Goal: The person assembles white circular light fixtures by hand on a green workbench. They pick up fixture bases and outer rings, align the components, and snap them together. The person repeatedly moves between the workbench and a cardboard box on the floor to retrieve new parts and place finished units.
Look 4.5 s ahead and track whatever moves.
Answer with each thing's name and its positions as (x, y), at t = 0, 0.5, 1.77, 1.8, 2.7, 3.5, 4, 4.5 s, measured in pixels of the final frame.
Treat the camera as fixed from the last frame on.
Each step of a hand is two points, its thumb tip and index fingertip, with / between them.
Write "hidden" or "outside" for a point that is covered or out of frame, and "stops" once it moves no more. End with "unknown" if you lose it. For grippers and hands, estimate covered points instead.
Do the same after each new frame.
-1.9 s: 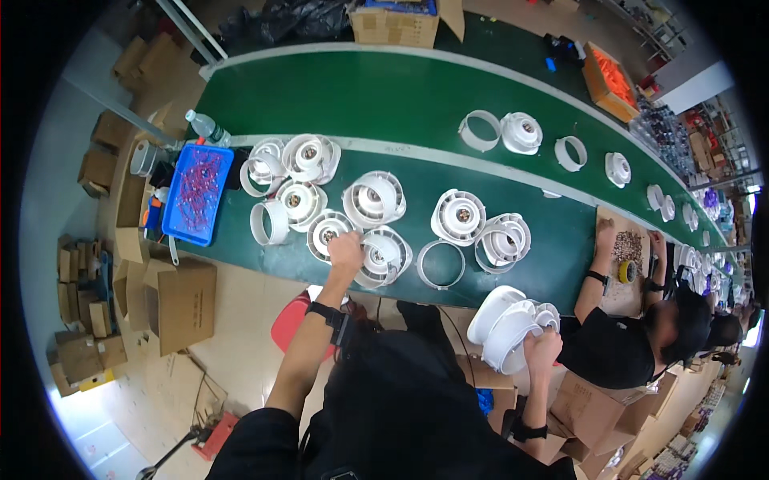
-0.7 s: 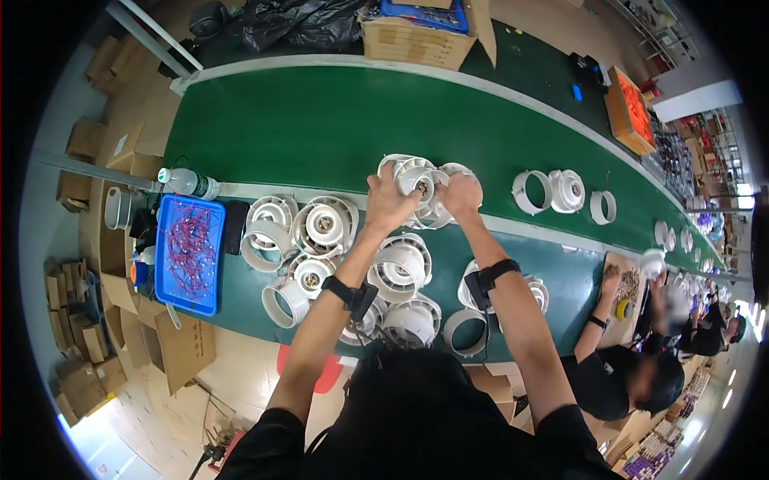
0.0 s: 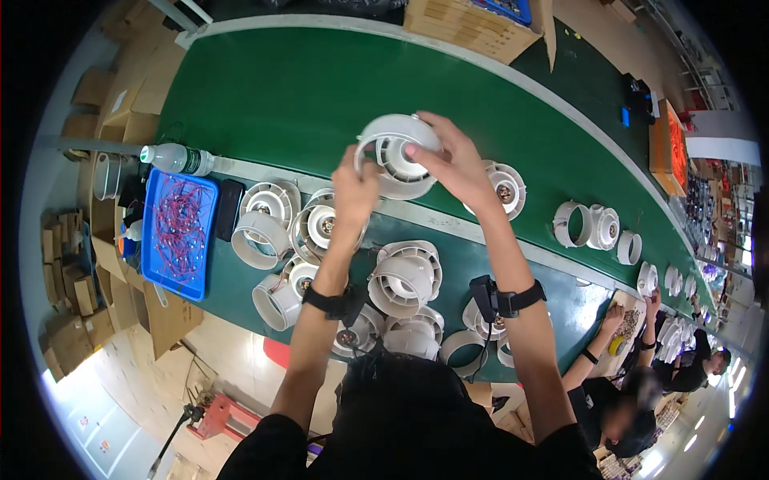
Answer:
white fixture base: (400, 154) (423, 161) (351, 144) (353, 146) (410, 161) (410, 161) (371, 152) (315, 119)
white fixture base: (500, 191) (506, 196) (603, 268) (603, 268) (603, 268) (528, 171) (537, 175) (537, 175)
white outer ring: (395, 158) (346, 137) (310, 156) stops
white outer ring: (463, 354) (463, 354) (455, 349) (454, 348) (487, 152) stops
left hand: (371, 161)/(363, 142) (351, 167)/(318, 139) (370, 174)/(373, 143) (368, 175)/(370, 145) (373, 290)/(381, 282) (380, 242)/(391, 232) (333, 257)/(344, 248) (306, 340)/(310, 341)
right hand: (410, 149)/(417, 122) (501, 211)/(528, 184) (476, 360)/(480, 362) (470, 361)/(474, 364) (508, 214)/(504, 223) (494, 173)/(508, 158) (387, 177)/(398, 155) (492, 269)/(482, 268)

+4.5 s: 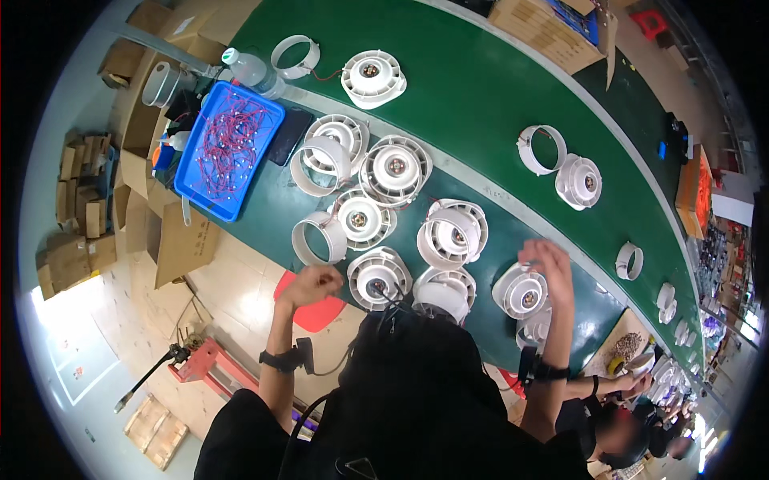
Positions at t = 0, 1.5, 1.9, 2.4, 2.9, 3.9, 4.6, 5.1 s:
left hand: (338, 280)/(341, 283) (379, 275)/(378, 267) (344, 270)/(344, 270) (432, 436)/(434, 432) (360, 466)/(360, 463) (310, 476)/(298, 479) (306, 477)/(300, 476) (304, 475)/(302, 475)
right hand: (538, 245)/(528, 243) (486, 312)/(502, 302) (425, 392)/(424, 387) (310, 396)/(312, 391) (271, 415)/(272, 412) (277, 467)/(273, 464) (278, 467)/(272, 458) (278, 461)/(273, 456)

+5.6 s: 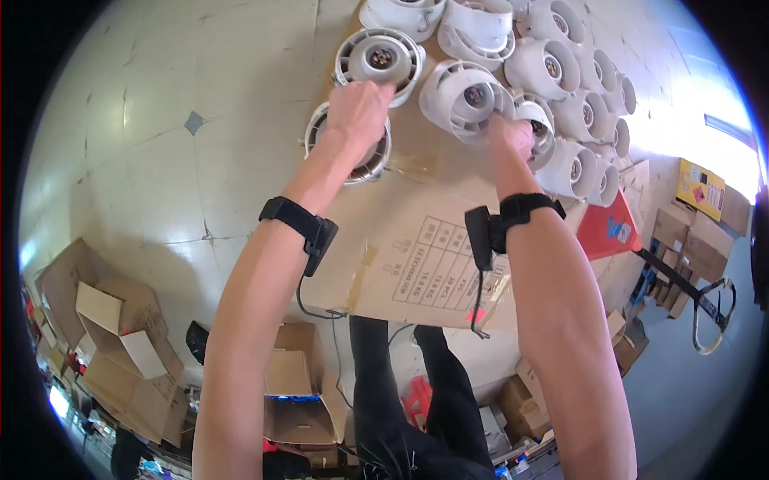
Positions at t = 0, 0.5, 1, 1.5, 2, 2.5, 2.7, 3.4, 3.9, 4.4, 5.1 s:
pair of white light fixtures: (364, 106) (369, 144) (316, 154) (409, 335) (483, 418) outside outside outside outside outside outside
pair of white light fixtures: (494, 114) (476, 191) (492, 379) (369, 462) (335, 461) outside outside outside outside outside outside
left hand: (370, 106)/(380, 99) (365, 141)/(367, 143) (313, 148)/(315, 144) (416, 343)/(427, 325) (483, 422)/(493, 416) outside outside outside outside outside outside
right hand: (494, 116)/(508, 127) (486, 200)/(495, 197) (491, 394)/(499, 381) (372, 467)/(368, 468) (336, 468)/(327, 466) outside outside outside outside outside outside

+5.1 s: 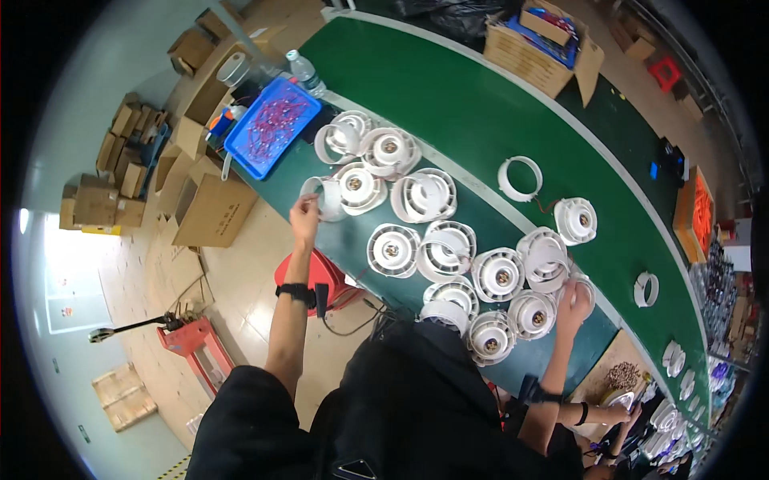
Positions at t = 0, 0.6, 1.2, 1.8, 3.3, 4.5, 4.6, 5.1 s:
white outer ring: (321, 199) (317, 209) (300, 205) stops
left hand: (316, 202)/(317, 196) (299, 213)/(301, 207) (293, 255)/(299, 243) (333, 283)/(328, 272) (298, 273)/(304, 267) (181, 250)/(184, 248) (174, 249)/(178, 247) (224, 240)/(226, 242)
right hand: (571, 283)/(569, 283) (477, 377)/(472, 380) (405, 398)/(403, 396) (397, 384)/(395, 381) (385, 413)/(383, 408) (305, 347)/(306, 334) (307, 348)/(323, 352) (343, 401)/(342, 405)

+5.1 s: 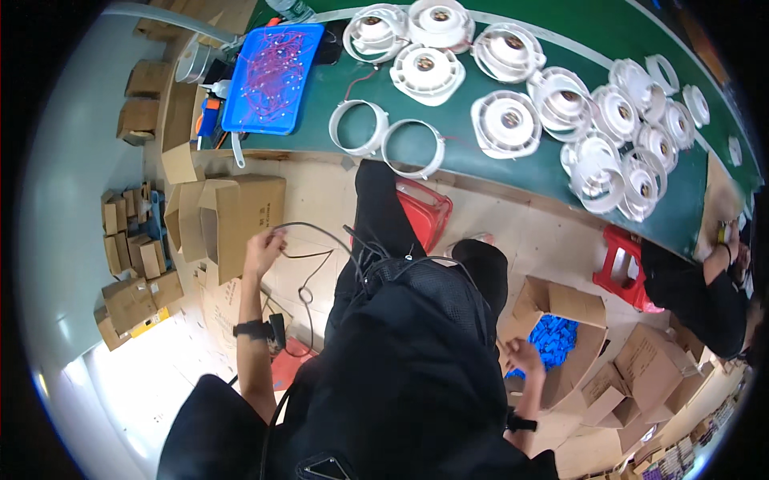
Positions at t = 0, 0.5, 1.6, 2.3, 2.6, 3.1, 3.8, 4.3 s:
white outer ring: (358, 127) (358, 127) (358, 127) (358, 127) (358, 127) (358, 127) (361, 128) (345, 153)
white outer ring: (412, 149) (412, 149) (412, 149) (339, 122) outside outside outside outside
white fixture base: (506, 124) (506, 124) (506, 124) (509, 126) (506, 122) (538, 1) (451, 7) (451, 7)
white fixture base: (427, 73) (427, 73) (427, 73) (427, 73) (427, 73) (427, 73) (431, 73) (452, 106)
left hand: (279, 234)/(282, 236) (298, 246)/(303, 248) (357, 206)/(373, 195) (307, 152)/(302, 133) outside outside (336, 152)/(340, 135) (330, 176)/(320, 168)
right hand: (506, 345)/(506, 350) (436, 308)/(430, 314) (510, 189)/(516, 179) (507, 157)/(513, 150) (516, 176)/(525, 170) (551, 10)/(558, 7) (435, 116)/(439, 100) (457, 142)/(473, 135)

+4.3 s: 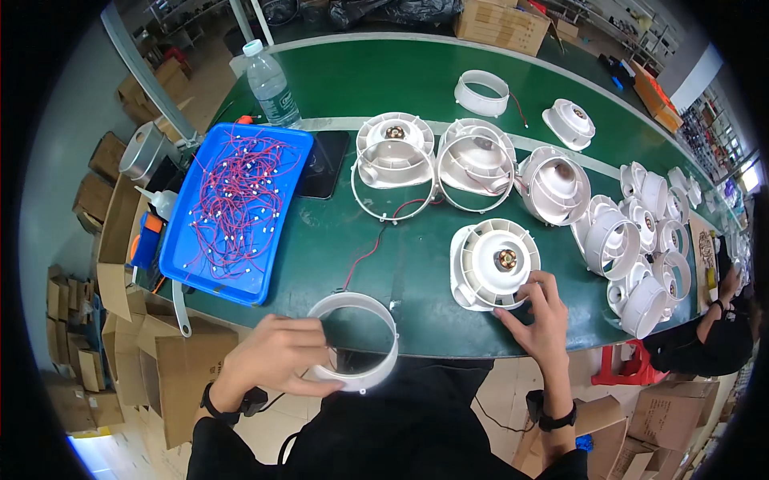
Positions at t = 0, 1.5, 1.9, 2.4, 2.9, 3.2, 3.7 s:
white outer ring: (352, 342) (135, 304) (316, 263) (375, 60) (372, 80) (397, 73) (397, 73)
white fixture base: (495, 264) (502, 251) (502, 251) (499, 260) (521, 207) (476, 112) (472, 91)
white outer ring: (393, 180) (409, 235) (382, 247) stops
left hand: (333, 379)/(317, 366) (122, 316)/(131, 269) (282, 287)/(268, 285) (379, 74)/(369, 74) (358, 103)/(365, 86) (295, 335)/(314, 320) (298, 361)/(300, 363)
right hand: (501, 311)/(524, 299) (416, 286)/(423, 271) (468, 294)/(469, 280) (483, 308)/(498, 297) (549, 253)/(567, 235) (490, 113)/(504, 113) (493, 115)/(498, 110)

